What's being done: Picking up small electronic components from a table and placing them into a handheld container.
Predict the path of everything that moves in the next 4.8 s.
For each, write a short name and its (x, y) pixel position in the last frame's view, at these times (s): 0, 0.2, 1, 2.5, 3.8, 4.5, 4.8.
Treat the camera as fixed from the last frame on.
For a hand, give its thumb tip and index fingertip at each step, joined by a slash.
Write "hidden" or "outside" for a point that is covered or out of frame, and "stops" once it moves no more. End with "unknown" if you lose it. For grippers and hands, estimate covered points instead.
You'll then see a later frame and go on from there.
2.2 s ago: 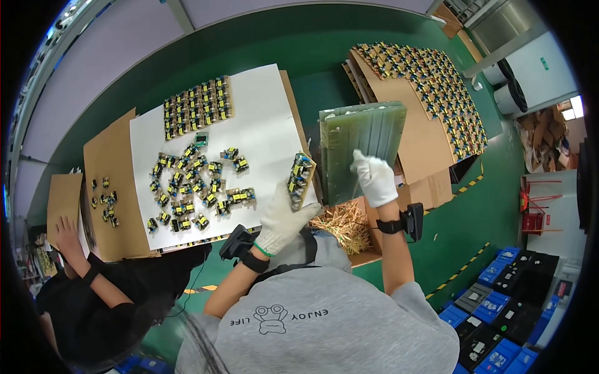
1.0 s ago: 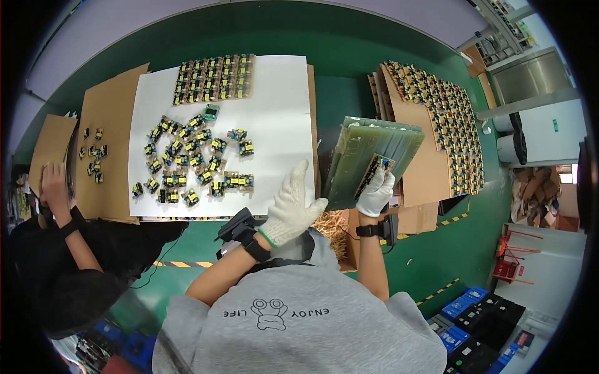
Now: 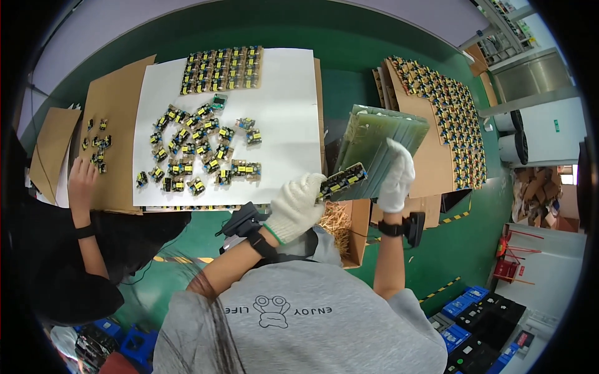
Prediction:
strip of circuit boards with yellow components: (341, 181) (334, 177) (377, 171) (370, 173) (150, 181) (155, 179) hidden
left hand: (319, 197)/(321, 182) (310, 197)/(314, 176) (309, 190)/(310, 154) (323, 195)/(322, 157) (156, 182)/(140, 182) (164, 177)/(142, 170) (165, 177)/(131, 169)
right hand: (402, 156)/(391, 144) (387, 154)/(374, 164) (366, 175)/(372, 176) (373, 179)/(372, 179) (147, 155)/(150, 146) (143, 124)/(150, 122) (147, 155)/(150, 149)

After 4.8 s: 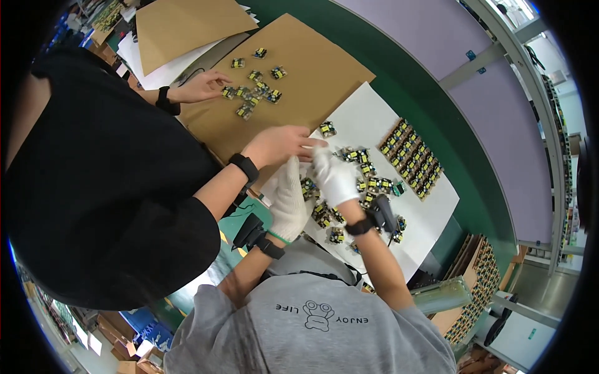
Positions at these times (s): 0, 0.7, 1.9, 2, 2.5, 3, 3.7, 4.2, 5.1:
strip of circuit boards with yellow components: (430, 180) (430, 180) (431, 181) (431, 185) (451, 296) (430, 302) (422, 304) (412, 313) (429, 301)
left hand: (313, 196)/(292, 160) (307, 195)/(286, 160) (314, 176)/(302, 145) (317, 176)/(294, 147) (346, 198)/(331, 166) (387, 257)/(399, 232) (401, 302)/(420, 282) (403, 301)/(415, 301) (396, 278)/(422, 261)
right hand: (315, 163)/(317, 158) (341, 141)/(348, 128) (429, 170)/(427, 174) (430, 176)/(427, 177) (448, 294)/(443, 296) (422, 300)/(422, 303) (420, 305)/(415, 301) (397, 309)/(407, 311) (420, 299)/(418, 301)

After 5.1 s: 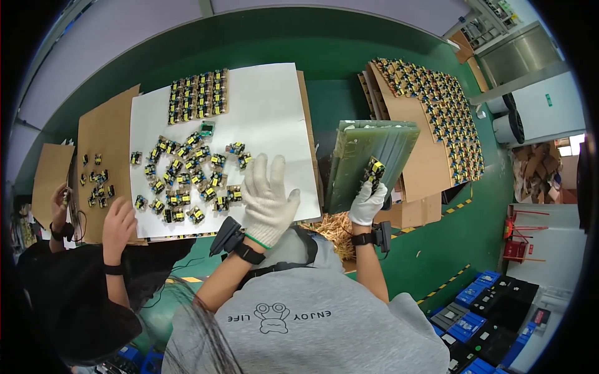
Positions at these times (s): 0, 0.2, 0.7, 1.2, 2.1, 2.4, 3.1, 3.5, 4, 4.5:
strip of circuit boards with yellow components: (373, 175) (375, 170) (309, 195) (235, 213) (152, 208) (152, 212) hidden hidden hidden hidden
strip of circuit boards with yellow components: (220, 93) (220, 93) (220, 93) (220, 93) (220, 93) (220, 93) (220, 93) (220, 93) (232, 84) (219, 111)
left hand: (293, 194)/(280, 158) (297, 197)/(284, 161) (297, 206)/(302, 190) (221, 212)/(219, 208) (158, 221)/(142, 215) (157, 208)/(147, 207) (157, 209)/(142, 206) (161, 209)/(137, 203) (150, 205)/(133, 205) (145, 219)/(124, 217)
right hand: (366, 181)/(369, 184) (377, 176)/(375, 179) (323, 198)/(320, 196) (232, 195)/(235, 199) (131, 183)/(143, 181) (141, 181)/(150, 185) (143, 201)/(155, 196) (137, 161)/(146, 158) (229, 77)/(249, 79) (222, 104)/(228, 104)

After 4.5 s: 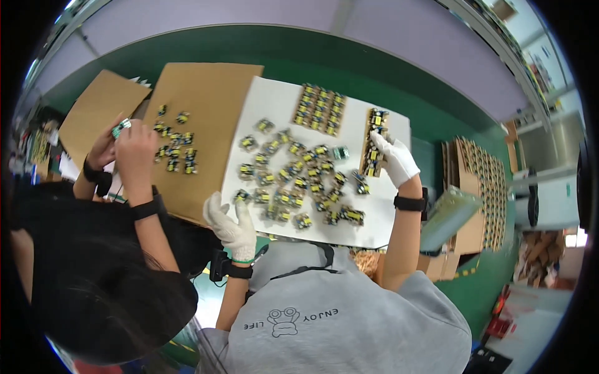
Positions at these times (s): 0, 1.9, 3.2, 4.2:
strip of circuit boards with yellow components: (375, 142) (432, 236) (441, 226) (442, 226)
left hand: (239, 205)/(217, 193) (399, 243)/(407, 220) (396, 224)/(410, 198) (397, 237)/(409, 212)
right hand: (375, 137)/(371, 136) (439, 235)/(432, 232) (436, 229)/(436, 234) (442, 232)/(437, 233)

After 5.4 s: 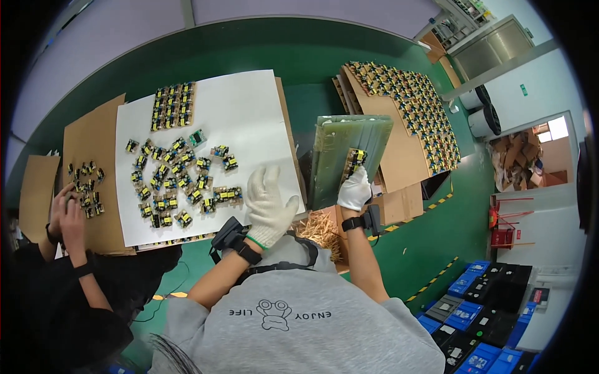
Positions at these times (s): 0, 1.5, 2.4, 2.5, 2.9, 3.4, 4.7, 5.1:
strip of circuit boards with yellow components: (354, 164) (241, 184) (141, 217) (140, 217) (139, 218) hidden hidden hidden
strip of circuit boards with yellow components: (186, 104) (186, 104) (186, 104) (186, 104) (186, 104) (186, 104) (197, 100) (221, 127)
left hand: (293, 199)/(277, 168) (262, 194)/(240, 179) (149, 225)/(122, 220) (155, 225)/(122, 215) (146, 213)/(111, 213) (131, 220)/(138, 218) (132, 198)/(127, 198) (133, 197)/(118, 197)
right hand: (360, 168)/(357, 170) (267, 183)/(261, 191) (116, 190)/(121, 182) (123, 214)/(132, 208) (125, 163)/(132, 162) (133, 222)/(142, 219) (193, 97)/(201, 99) (232, 119)/(232, 121)

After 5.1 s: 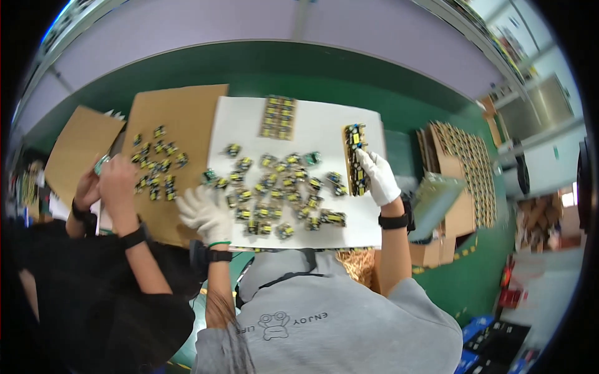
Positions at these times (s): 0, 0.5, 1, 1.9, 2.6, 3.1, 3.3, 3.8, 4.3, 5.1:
strip of circuit boards with yellow components: (355, 159) (433, 220) (434, 213) (414, 240) (432, 218) (436, 213) (428, 214) (426, 214) (420, 219) (422, 220)
left hand: (219, 194)/(201, 188) (271, 201)/(256, 186) (322, 208)/(314, 195) (402, 234)/(402, 232) (383, 225)/(393, 197) (381, 224)/(389, 196) (379, 225)/(386, 196) (381, 227)/(387, 199) (384, 232)/(389, 205) (378, 228)/(376, 201)
right hand: (359, 153)/(353, 153) (425, 222)/(429, 224) (431, 216)/(427, 218) (405, 242)/(413, 236) (422, 221)/(425, 224) (427, 220)/(427, 222) (419, 221)/(421, 222) (423, 222)/(420, 223) (420, 224)/(417, 224) (420, 226)/(418, 229)

